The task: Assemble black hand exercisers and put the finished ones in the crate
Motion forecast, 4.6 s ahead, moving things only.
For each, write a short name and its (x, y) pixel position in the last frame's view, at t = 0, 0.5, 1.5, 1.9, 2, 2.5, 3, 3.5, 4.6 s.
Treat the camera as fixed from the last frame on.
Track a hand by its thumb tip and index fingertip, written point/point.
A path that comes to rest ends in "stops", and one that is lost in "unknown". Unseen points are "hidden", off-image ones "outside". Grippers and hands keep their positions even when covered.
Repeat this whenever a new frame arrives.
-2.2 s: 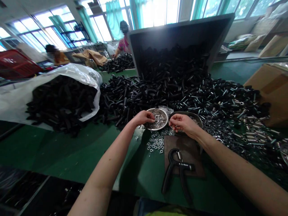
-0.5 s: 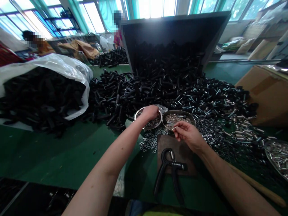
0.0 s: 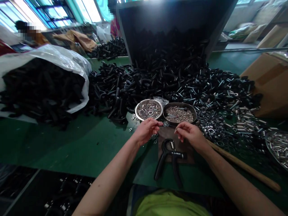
black hand exerciser: (170, 157) (170, 157) (171, 159) (175, 159) (174, 159) (175, 158) (168, 155) (165, 151) (171, 154)
wooden-handled hammer: (232, 158) (232, 158) (232, 158) (244, 159) (236, 160) (229, 166) (222, 179) (246, 174) (222, 156)
small metal pin: (176, 131) (171, 139) hidden hidden hidden hidden hidden hidden hidden
left hand: (158, 122)/(156, 124) (161, 147)/(161, 142) (167, 154)/(171, 147) (169, 152)/(176, 148) (169, 151)/(176, 148) (171, 153)/(175, 152) (166, 162)/(164, 149) (170, 157)/(171, 151) (177, 112)/(177, 111)
right hand: (176, 129)/(176, 131) (172, 138)/(172, 139) (197, 142)/(196, 138) (212, 144)/(216, 144) (212, 143)/(210, 140) (205, 149)/(200, 142) (197, 167)/(189, 153) (218, 157)/(212, 148) (189, 113)/(188, 114)

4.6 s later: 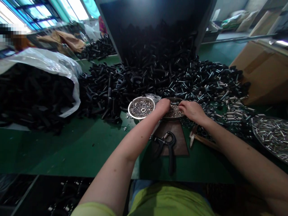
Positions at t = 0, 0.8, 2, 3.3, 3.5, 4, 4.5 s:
wooden-handled hammer: (212, 145) (212, 145) (212, 145) (203, 151) (209, 145) (228, 164) (209, 164)
left hand: (169, 107)/(169, 105) (165, 111)/(164, 110) (167, 144)/(166, 144) (166, 145)/(164, 141) (166, 145)/(164, 141) (160, 156)/(158, 151) (158, 153)/(157, 151)
right hand: (179, 107)/(179, 108) (170, 133)/(170, 133) (173, 115)/(173, 114) (197, 144)/(188, 134) (200, 144)/(192, 132) (212, 163)/(199, 144) (198, 158)/(189, 146)

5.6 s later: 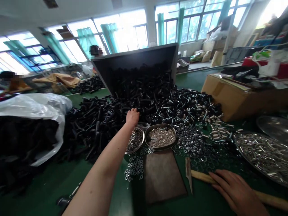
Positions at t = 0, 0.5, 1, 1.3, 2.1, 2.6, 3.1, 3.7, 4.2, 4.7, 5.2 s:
wooden-handled hammer: (227, 186) (224, 197) stops
black exerciser handle with adjusting screw: hidden (127, 114) (117, 176) (126, 178) (135, 211) (138, 215) outside (161, 205) outside (158, 211) (154, 210)
small steel spring: hidden hidden (199, 140) (173, 173) (160, 198) (157, 197) (159, 190) (163, 186) (156, 188) (157, 184) (158, 180)
left hand: (138, 115)/(140, 117) (127, 111)/(126, 112) (120, 172)/(122, 170) (121, 179)/(128, 172) (154, 207)/(150, 200) (153, 207)/(151, 205) (161, 201)/(159, 199) (175, 209)/(169, 200) (156, 200)/(160, 204) (157, 183)/(165, 197) (154, 187)/(163, 196)
right hand: (217, 187)/(211, 175) (207, 137)/(206, 137) (197, 142)/(197, 138) (171, 174)/(172, 168) (157, 204)/(157, 198) (156, 200)/(156, 191) (158, 193)/(156, 184) (162, 191)/(157, 186) (174, 150)/(174, 152) (164, 197)/(156, 187) (167, 134)/(164, 134)

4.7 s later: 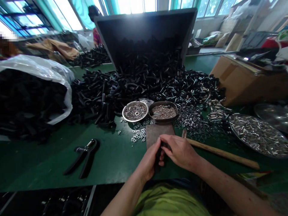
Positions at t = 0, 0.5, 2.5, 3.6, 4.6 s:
black exerciser handle with adjusting screw: (158, 156) (155, 156) (151, 141) (155, 143) (155, 144)
small steel spring: (159, 141) (160, 139) (150, 132) (158, 134) (158, 134)
right hand: (164, 148)/(159, 140) (170, 108)/(166, 109) (156, 134)/(153, 135) (145, 105)/(145, 106) (153, 124)/(151, 124)

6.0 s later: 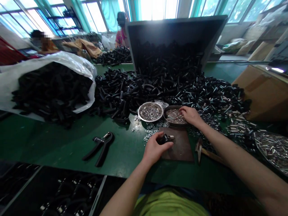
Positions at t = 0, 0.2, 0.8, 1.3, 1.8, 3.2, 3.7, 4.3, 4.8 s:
wooden-handled hammer: (218, 159) (218, 159) (218, 159) (218, 159) (231, 161) (243, 167) stops
black exerciser handle with adjusting screw: (164, 140) (159, 144) (165, 149) (171, 150) (170, 149) (187, 155) (185, 155) (185, 155) (184, 158)
black hooked exerciser handle: hidden hidden hidden hidden hidden hidden hidden (128, 110) (156, 149)
small steel spring: (171, 137) (166, 130) (169, 132) (177, 140) (177, 142) hidden hidden hidden (182, 138)
left hand: (170, 143)/(165, 133) (155, 132)/(161, 134) (162, 136)/(168, 137) (176, 159)/(174, 141) (175, 159)/(170, 142) (144, 132)/(149, 126) (122, 126)/(123, 121) (125, 114)/(131, 112) (166, 146)/(161, 137)
right hand: (182, 111)/(179, 111) (178, 122)/(176, 120) (174, 138)/(173, 140) (183, 145)/(181, 144) (214, 152)/(211, 147) (182, 143)/(180, 142) (184, 144)/(183, 144) (184, 144)/(183, 144) (185, 143)/(181, 144)

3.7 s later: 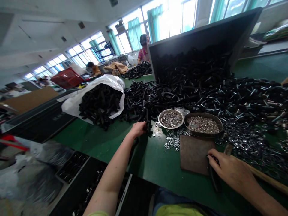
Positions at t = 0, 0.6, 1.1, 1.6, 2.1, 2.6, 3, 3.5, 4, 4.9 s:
black exerciser handle with adjusting screw: (213, 171) (212, 170) (209, 172) (207, 183) (201, 182) (197, 185) (196, 181) (197, 180) (201, 179) (202, 172)
black hooked exerciser handle: hidden (149, 118) (176, 157) (186, 164) (185, 163) (183, 166) (182, 164) (182, 164) (187, 169) (188, 163)
small steel spring: hidden hidden (205, 149) (205, 156) (200, 159) (199, 162) (196, 157) (195, 156) (198, 159) (197, 152)
left hand: (144, 132)/(146, 127) (147, 121)/(152, 120) (188, 155)/(182, 146) (214, 184)/(198, 165) (205, 174)/(188, 146) (202, 172)/(185, 148) (202, 172)/(185, 148) (201, 171)/(184, 147) (204, 178)/(188, 148) (189, 149)/(186, 140)
right hand: (210, 157)/(210, 157) (211, 157)/(210, 157) (211, 155)/(206, 156) (206, 165)/(203, 167) (211, 164)/(208, 164) (204, 164)/(202, 166) (205, 161)/(201, 162) (204, 160)/(201, 160) (196, 159)/(195, 168) (197, 143)/(199, 146)

